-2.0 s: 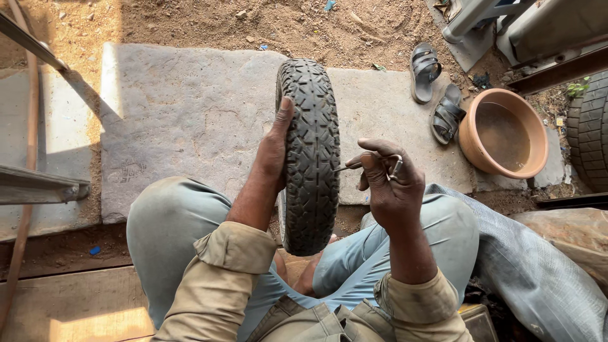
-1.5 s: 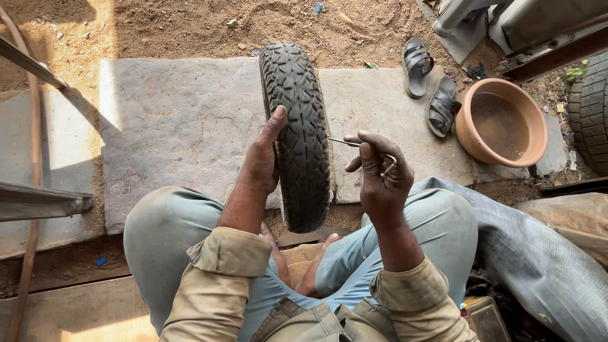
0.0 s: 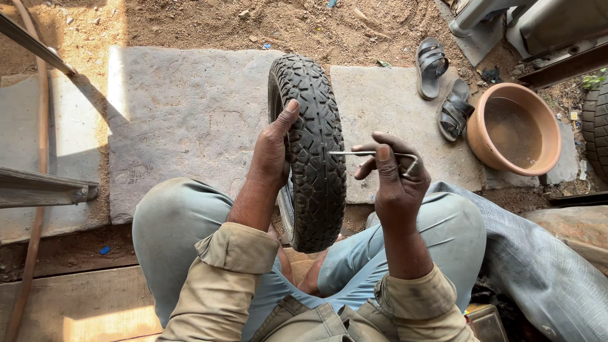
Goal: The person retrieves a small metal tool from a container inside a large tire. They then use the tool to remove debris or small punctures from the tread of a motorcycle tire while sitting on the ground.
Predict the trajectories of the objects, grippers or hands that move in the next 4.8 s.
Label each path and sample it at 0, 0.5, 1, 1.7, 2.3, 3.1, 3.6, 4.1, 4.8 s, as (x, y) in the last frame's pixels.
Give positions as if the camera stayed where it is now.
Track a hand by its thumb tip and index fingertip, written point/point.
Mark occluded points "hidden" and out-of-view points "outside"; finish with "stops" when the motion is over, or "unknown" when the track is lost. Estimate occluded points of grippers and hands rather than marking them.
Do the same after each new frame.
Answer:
small black treaded tire: (312, 152) (308, 147) (312, 151) (317, 159) (312, 153) (313, 151) (313, 148) (317, 143) (315, 137)
bent metal pick tool: (376, 153) (369, 153) (379, 152) (394, 149) (379, 157) (378, 156) (375, 156) (373, 153) (364, 157)
left hand: (290, 105)/(309, 111) (288, 104)/(314, 108) (304, 112)/(329, 124) (291, 106)/(319, 113) (279, 100)/(310, 101) (279, 103)/(310, 101) (278, 102)/(312, 102) (288, 105)/(316, 106) (284, 104)/(319, 107)
right hand: (381, 150)/(375, 138) (368, 154)/(368, 142) (384, 152)/(379, 139) (401, 148)/(392, 138) (376, 156)/(371, 145) (369, 156)/(368, 145) (364, 155)/(363, 145) (364, 153)/(361, 141) (357, 158)/(353, 144)

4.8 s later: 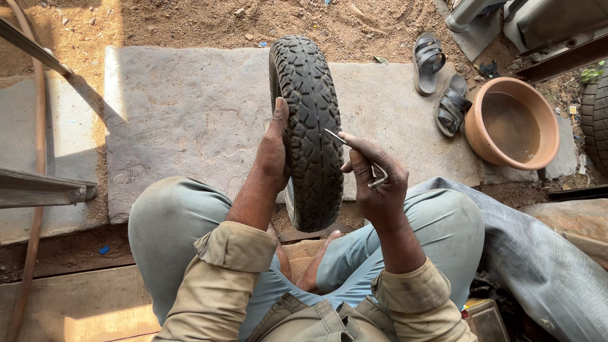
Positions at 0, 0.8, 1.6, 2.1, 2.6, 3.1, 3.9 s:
small black treaded tire: (310, 133) (310, 126) (311, 127) (312, 128) (308, 154) (316, 152) (313, 151)
bent metal pick tool: (359, 152) (362, 154) (357, 157) (363, 157) (381, 151) (394, 147) (379, 146)
left hand: (278, 100)/(314, 103) (280, 102)/(313, 107) (283, 103)/(314, 110) (283, 103)/(312, 109) (286, 107)/(306, 111) (292, 107)/(310, 110) (285, 108)/(302, 107)
right hand: (352, 153)/(348, 140) (354, 153)/(350, 140) (351, 155)/(347, 143) (358, 154)/(354, 143) (374, 150)/(374, 136) (387, 149)/(390, 133) (370, 148)/(370, 134)

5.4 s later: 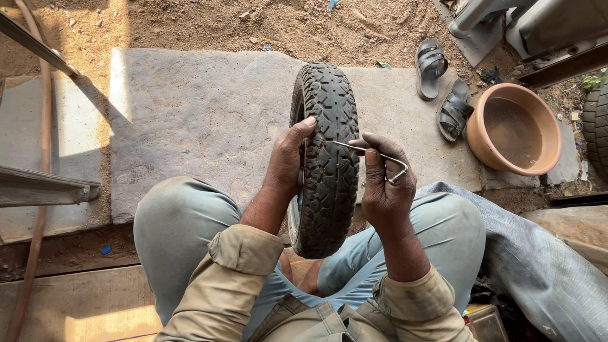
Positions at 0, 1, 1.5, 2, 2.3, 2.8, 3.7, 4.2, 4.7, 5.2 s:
small black treaded tire: (328, 160) (328, 161) (327, 157) (325, 146) (320, 144) (316, 144) (322, 143) stops
bent metal pick tool: (373, 153) (378, 158) (382, 162) (378, 158) (375, 157) (375, 158) (387, 150) (373, 160) (381, 150) (379, 152)
left hand: (307, 121)/(323, 121) (308, 122)/(324, 122) (305, 117)/(325, 120) (299, 111)/(330, 120) (289, 108)/(317, 116) (284, 107)/(312, 115) (298, 114)/(323, 118) (300, 116)/(329, 123) stops

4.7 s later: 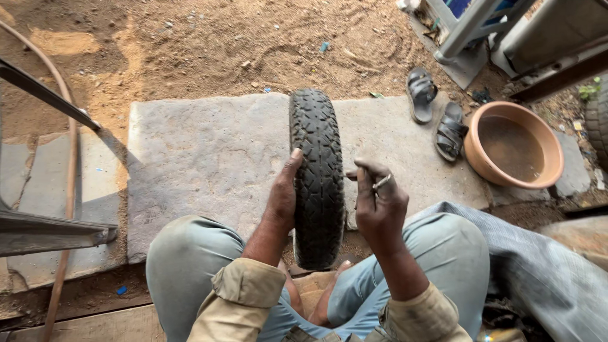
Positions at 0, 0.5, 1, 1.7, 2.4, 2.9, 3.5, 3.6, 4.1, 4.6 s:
small black treaded tire: (317, 178) (318, 175) (314, 175) (310, 171) (307, 170) (305, 171) (302, 169) (302, 168) (302, 164) (304, 157)
left hand: (297, 153)/(325, 156) (296, 152)/(323, 154) (289, 151)/(311, 151) (280, 145)/(298, 142) (275, 144)/(295, 140) (275, 144)/(294, 139) (271, 142)/(293, 138) (271, 141)/(292, 137) (269, 137)/(296, 135) (285, 141)/(310, 142)
right hand: (365, 172)/(361, 165) (367, 171)/(363, 164) (374, 163)/(364, 162) (374, 174)/(365, 170) (361, 178)/(357, 171) (365, 176)/(357, 172) (360, 176)/(352, 173) (362, 170)/(353, 169) (359, 177)/(353, 172) (367, 177)/(362, 166)

